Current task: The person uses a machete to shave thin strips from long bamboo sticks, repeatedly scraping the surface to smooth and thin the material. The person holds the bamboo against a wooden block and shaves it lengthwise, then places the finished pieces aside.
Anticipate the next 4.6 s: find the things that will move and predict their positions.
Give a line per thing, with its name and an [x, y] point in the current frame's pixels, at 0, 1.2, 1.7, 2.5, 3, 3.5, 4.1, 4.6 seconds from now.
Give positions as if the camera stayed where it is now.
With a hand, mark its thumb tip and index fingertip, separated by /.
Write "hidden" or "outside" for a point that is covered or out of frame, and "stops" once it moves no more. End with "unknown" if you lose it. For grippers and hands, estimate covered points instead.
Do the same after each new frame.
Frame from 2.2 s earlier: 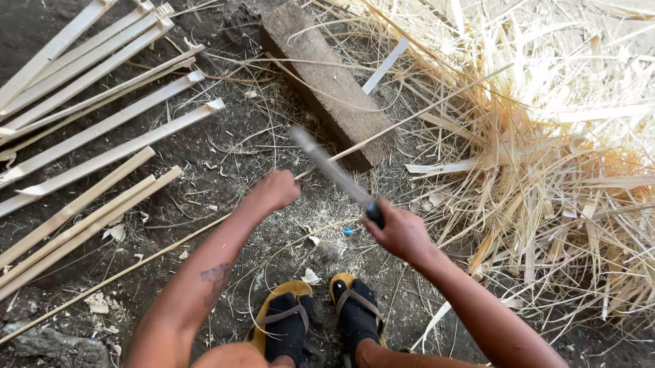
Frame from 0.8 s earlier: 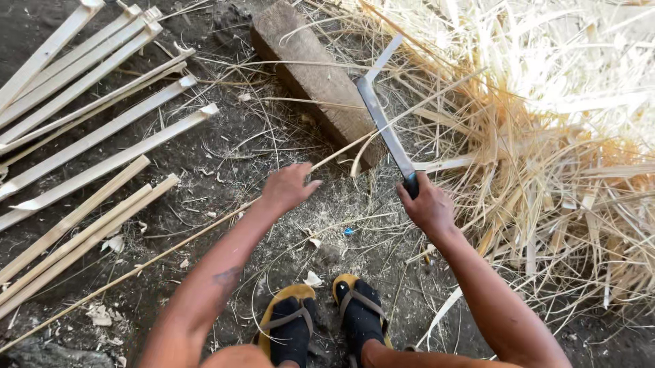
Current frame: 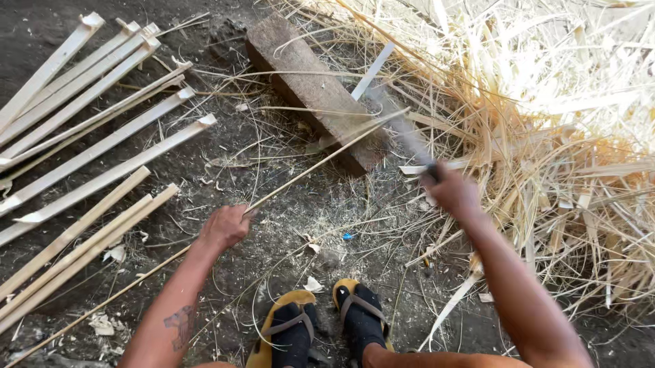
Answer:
machete with dark handle: [406, 135] [388, 166] [396, 135] [325, 238] [281, 211] [273, 222] [289, 204] [309, 190]
long shaved bamboo strip: [213, 235] [235, 187] [198, 184] outside outside outside outside outside
left hand: [251, 215]/[245, 224] [263, 169]/[259, 181] unknown
right hand: [420, 177]/[430, 176] [390, 220]/[400, 218] [387, 216]/[396, 201] [323, 266]/[335, 254] [281, 258]/[296, 257] [276, 268]/[289, 269] [285, 247]/[300, 244] [304, 214]/[318, 213]

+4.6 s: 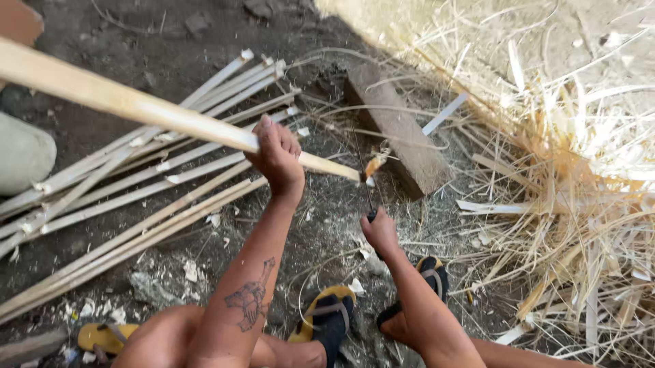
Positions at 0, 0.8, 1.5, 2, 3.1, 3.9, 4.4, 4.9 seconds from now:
machete with dark handle: [367, 191] [365, 134] [415, 183] [407, 168] [400, 161] [417, 169] [401, 148] [421, 176]
long shaved bamboo strip: [194, 125] [263, 65] [285, 54] [285, 86] [299, 73] [364, 42] [336, 38] [344, 44]
left hand: [270, 118]/[281, 144] [320, 63]/[329, 96] [325, 77]/[347, 93] [352, 72]/[365, 112] [367, 78]/[361, 116] [409, 82]/[401, 80] [401, 88]/[390, 90] [389, 72]/[377, 72]
right hand: [360, 209]/[371, 211] [380, 188]/[389, 191] [407, 208]/[412, 214] [392, 201]/[400, 210] [399, 215]/[406, 217] [408, 213]/[416, 218] [398, 205]/[403, 210] [413, 208]/[421, 209]

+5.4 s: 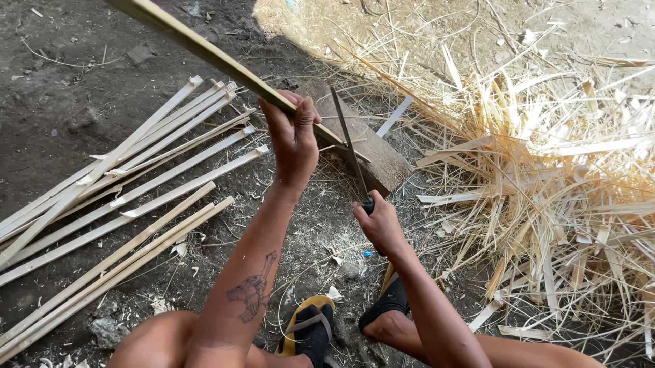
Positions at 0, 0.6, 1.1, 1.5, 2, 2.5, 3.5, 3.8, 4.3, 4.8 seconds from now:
machete with dark handle: [353, 162] [347, 165] [361, 172] [405, 214] [408, 187] stops
long shaved bamboo strip: [246, 80] [221, 81] [232, 83] [201, 94] [119, 150] [139, 250] [4, 323] outside stops
long pale bamboo strip with rough nodes: [92, 174] [92, 174] [92, 174] [92, 174] [92, 174] [92, 174] [92, 174] [92, 174] outside [21, 251]
left hand: [307, 103]/[298, 104] [300, 105]/[290, 104] [296, 101]/[286, 101] [215, 80]/[199, 76] [124, 124]/[122, 123] [190, 225]/[191, 224] [129, 246]/[102, 244] [127, 250]/[104, 248] [129, 262]/[105, 260] [112, 254]/[84, 253]
right hand: [350, 206]/[361, 210] [354, 217]/[363, 223] [359, 213]/[366, 217] [394, 214]/[404, 218] [383, 165]/[406, 146] [351, 175]/[364, 176] [191, 214]/[183, 206] [152, 203]/[142, 197] [94, 178]/[78, 177] [192, 186]/[179, 184]

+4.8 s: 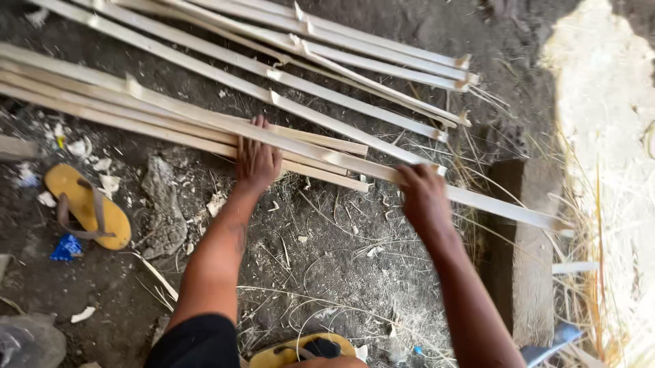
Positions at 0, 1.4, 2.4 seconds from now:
machete with dark handle: [545, 348] outside outside
long pale bamboo strip with rough nodes: [287, 144] [457, 225] [452, 301]
left hand: [280, 151]/[264, 126] [466, 231]/[457, 239] [433, 320]/[427, 306]
right hand: [402, 189]/[396, 174] outside outside

